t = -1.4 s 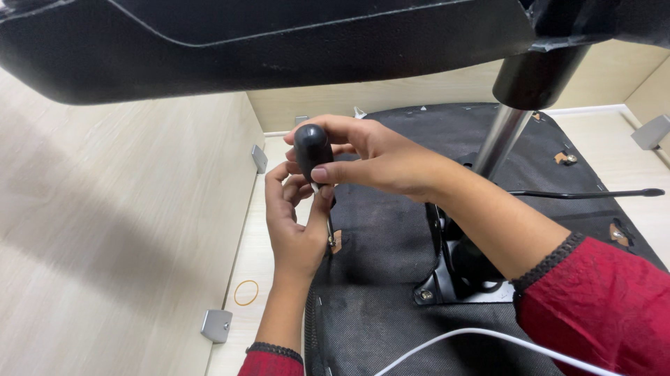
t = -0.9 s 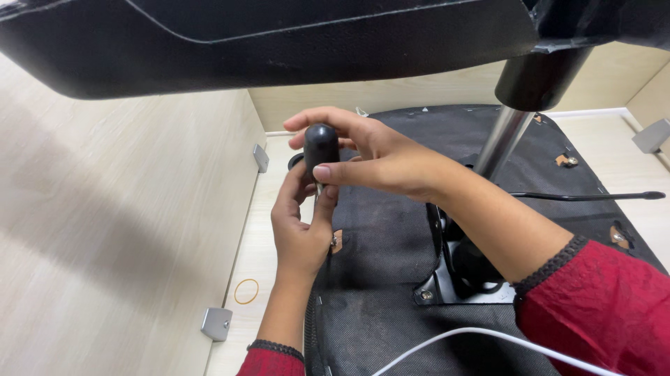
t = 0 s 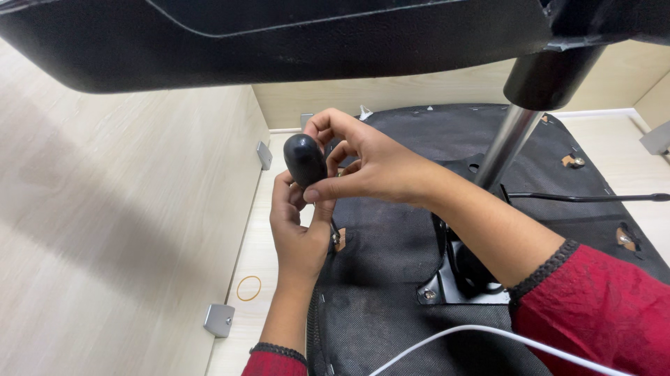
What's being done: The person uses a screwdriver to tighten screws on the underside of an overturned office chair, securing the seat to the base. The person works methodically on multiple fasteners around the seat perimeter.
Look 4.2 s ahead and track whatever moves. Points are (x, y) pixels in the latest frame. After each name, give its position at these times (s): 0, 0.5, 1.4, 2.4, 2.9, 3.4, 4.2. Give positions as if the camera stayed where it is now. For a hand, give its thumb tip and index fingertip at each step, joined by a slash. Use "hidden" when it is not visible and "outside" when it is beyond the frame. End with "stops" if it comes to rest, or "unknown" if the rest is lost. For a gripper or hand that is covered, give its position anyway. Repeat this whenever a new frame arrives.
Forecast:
left hand: (334, 188)/(317, 172) (339, 194)/(320, 170) (325, 189)/(305, 178) (328, 200)/(322, 188) (331, 200)/(322, 187) (329, 213)/(329, 191) (331, 200)/(319, 190)
right hand: (311, 200)/(302, 143) (315, 197)/(305, 139) (310, 186)/(289, 146) (320, 205)/(298, 157) (317, 210)/(300, 169) (312, 212)/(302, 171) (315, 203)/(295, 170)

